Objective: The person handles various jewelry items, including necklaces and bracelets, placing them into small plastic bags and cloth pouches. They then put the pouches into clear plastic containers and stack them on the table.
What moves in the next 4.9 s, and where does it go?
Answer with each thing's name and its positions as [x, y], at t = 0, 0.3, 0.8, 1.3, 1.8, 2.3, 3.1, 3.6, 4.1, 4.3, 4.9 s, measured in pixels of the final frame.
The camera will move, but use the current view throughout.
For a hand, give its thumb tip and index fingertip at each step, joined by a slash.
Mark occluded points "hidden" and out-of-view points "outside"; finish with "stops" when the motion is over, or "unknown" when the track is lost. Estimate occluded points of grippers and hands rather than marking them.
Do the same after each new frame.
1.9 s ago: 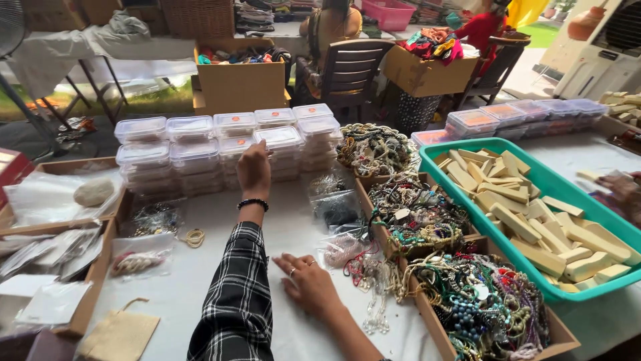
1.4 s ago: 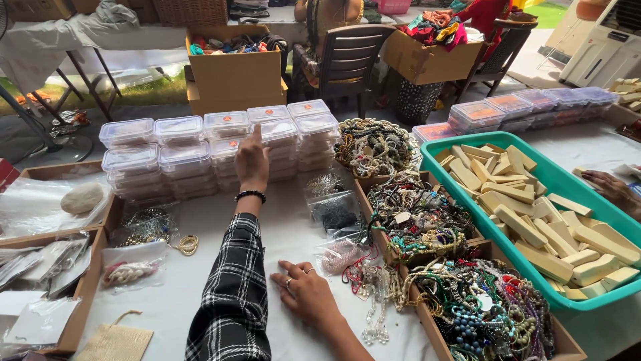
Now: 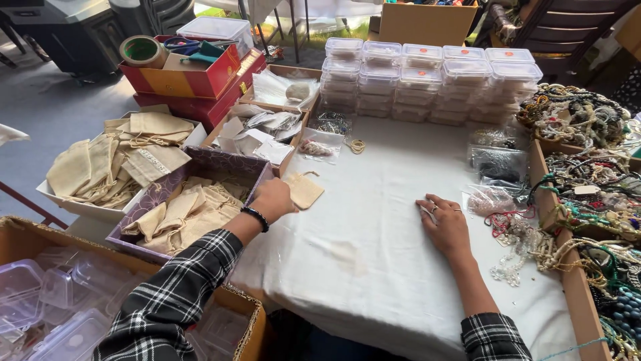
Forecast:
beige drawstring cloth pouch: [303, 191] [310, 192] [313, 193] [326, 200] [342, 209] stops
clear crystal bead necklace: [509, 265] [509, 265] [509, 265] [491, 250] [474, 237] [488, 235] [479, 129] [425, 112] [427, 113] [400, 160] [369, 194]
red cord necklace: [500, 224] [500, 224] [500, 224] [499, 224] [456, 217] [442, 216] [499, 228] stops
left hand: [300, 210]/[279, 194] [304, 172]/[296, 169] [300, 177]/[295, 180] [338, 183]/[338, 182] [433, 232]/[441, 211] [416, 212]/[419, 208] [402, 188]/[427, 193] [411, 193]/[426, 226] [378, 189]/[405, 185] [370, 188]/[390, 177] [355, 180]/[363, 176]
right hand: [423, 214]/[418, 201] [426, 214]/[421, 202] [426, 212]/[421, 201] [487, 233]/[498, 216] [505, 222]/[506, 209] [454, 243]/[463, 229] [463, 118]/[457, 116] [425, 24]/[422, 24] unknown

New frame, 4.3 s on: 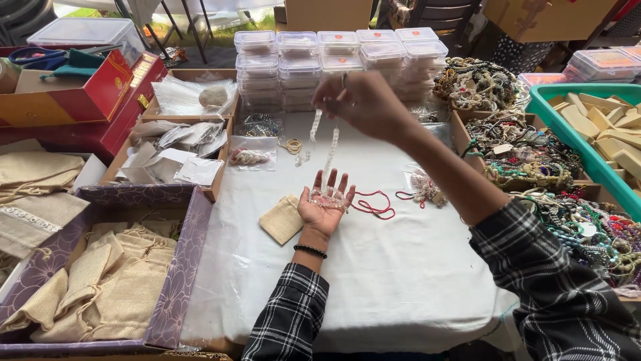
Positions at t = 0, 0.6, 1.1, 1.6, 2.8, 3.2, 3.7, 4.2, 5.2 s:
clear crystal bead necklace: [330, 155] [307, 196] [370, 189] [343, 216] [350, 228] [347, 221] [358, 172] [386, 190] [384, 170]
small clear plastic bag: hidden hidden hidden hidden [178, 101] [186, 75] [332, 130] [355, 181] [317, 175]
left hand: [305, 188]/[323, 171] [288, 183]/[296, 177] [361, 154]/[376, 166] [194, 93]/[190, 90] [159, 88]/[161, 94] [159, 50]/[157, 53] [323, 105]/[323, 94] [357, 167]/[357, 165] [337, 153]/[334, 158]
right hand: [321, 105]/[316, 99] [363, 212]/[363, 201] [380, 175]/[360, 173] [336, 195]/[341, 208] [345, 208]/[350, 223] [340, 200]/[348, 214] [359, 152]/[356, 164] [362, 177]/[358, 178] [366, 148]/[370, 161]

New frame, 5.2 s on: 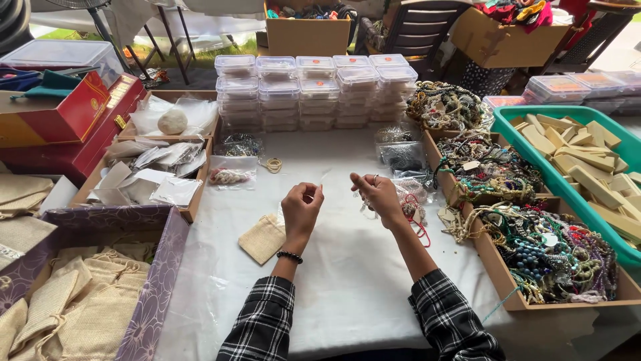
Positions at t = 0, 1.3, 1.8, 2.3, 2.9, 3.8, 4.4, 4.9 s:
clear crystal bead necklace: [368, 205] [341, 158] [340, 137] [337, 143] [335, 140] [331, 155] [330, 157] [326, 163]
small clear plastic bag: [301, 209] [287, 217] [286, 217] [286, 217] [287, 217] [286, 218] stops
right hand: [349, 180]/[353, 194] [329, 147]/[328, 138] [327, 124]/[328, 113] [326, 129]/[326, 120] [331, 117]/[330, 108] [328, 130]/[330, 122] [333, 126]/[330, 118] [334, 110]/[332, 103]

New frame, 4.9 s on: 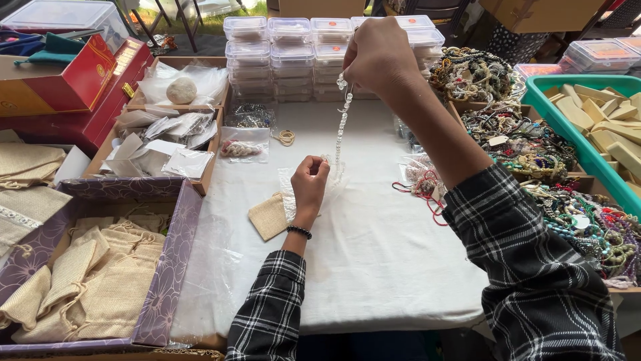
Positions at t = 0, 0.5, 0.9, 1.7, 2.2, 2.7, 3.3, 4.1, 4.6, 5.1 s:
clear crystal bead necklace: [340, 135] [344, 147] [342, 168] [361, 187] [335, 186] [333, 189] [340, 173] [360, 177] [359, 174] [356, 171]
small clear plastic bag: [291, 193] [297, 192] [298, 184] [330, 185] [327, 182] [320, 186] [339, 173] [352, 163] [349, 152] [354, 167]
left hand: [326, 163]/[325, 167] [331, 169]/[327, 170] [334, 169]/[328, 167] [317, 164]/[308, 155] [314, 173]/[302, 160] [345, 197]/[330, 182] [331, 170]/[331, 166] [312, 161]/[316, 148] [344, 179]/[344, 163] [330, 164]/[324, 155]
right hand: [351, 77]/[349, 69] [345, 75]/[345, 68] [347, 98]/[345, 93] [373, 190]/[372, 173] [344, 188]/[344, 179] [356, 176]/[353, 157] [355, 176]/[351, 153] [359, 158]/[359, 156] [370, 152]/[367, 150] [348, 184]/[347, 171]

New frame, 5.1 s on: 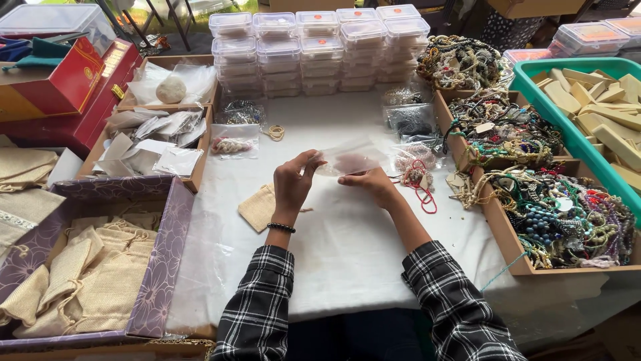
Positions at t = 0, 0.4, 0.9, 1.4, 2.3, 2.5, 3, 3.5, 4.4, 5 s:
clear crystal bead necklace: [350, 164] [327, 163] [336, 161] [329, 169] [325, 168] [323, 167] [324, 169] stops
small clear plastic bag: [348, 160] [323, 140] [336, 164] [332, 188] [326, 177] stops
left hand: [322, 159]/[316, 150] [307, 151]/[313, 152] [313, 162]/[314, 158] [300, 198]/[310, 190] [314, 192]/[308, 194] [315, 191]/[308, 194] [313, 196]/[307, 193] [322, 198]/[307, 194] [328, 198]/[314, 195] [314, 205]/[314, 196]
right hand: [342, 178]/[341, 165] [341, 173]/[336, 159] [348, 170]/[352, 165] [359, 194]/[348, 185] [348, 183]/[361, 178] [348, 184]/[356, 181] [352, 186]/[350, 180] [344, 196]/[352, 182] [335, 198]/[355, 194] [352, 199]/[346, 189]

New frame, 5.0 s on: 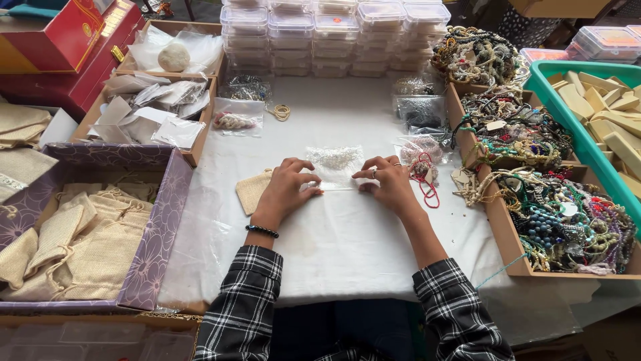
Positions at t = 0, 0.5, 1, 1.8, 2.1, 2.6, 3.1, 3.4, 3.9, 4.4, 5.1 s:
clear crystal bead necklace: [335, 158] [335, 161] [337, 172] [342, 171] [330, 146] [235, 133] [235, 127] stops
small clear plastic bag: [335, 167] [334, 163] [337, 173] [342, 171] [328, 146] [236, 131] [236, 125] stops
cream bead bracelet: [280, 112] [280, 112] [280, 112] [280, 112] [280, 112] [280, 112] [280, 112] [280, 112] [313, 125] [351, 139] [346, 162]
left hand: [320, 191]/[321, 182] [323, 176]/[322, 171] [321, 167]/[307, 160] [329, 173]/[321, 165] [313, 154]/[295, 145] [279, 149]/[271, 141] [290, 171]/[277, 155] [282, 171]/[287, 154] [289, 108]/[287, 107] [342, 139]/[348, 142] [344, 160]/[341, 161]
right hand: [359, 188]/[354, 177] [357, 179]/[355, 169] [355, 162]/[365, 158] [349, 183]/[353, 164] [343, 141]/[342, 144] [257, 132]/[264, 124] [333, 172]/[329, 166] [334, 177]/[329, 172] [338, 177]/[333, 173] [349, 160]/[347, 147] [354, 159]/[347, 156]

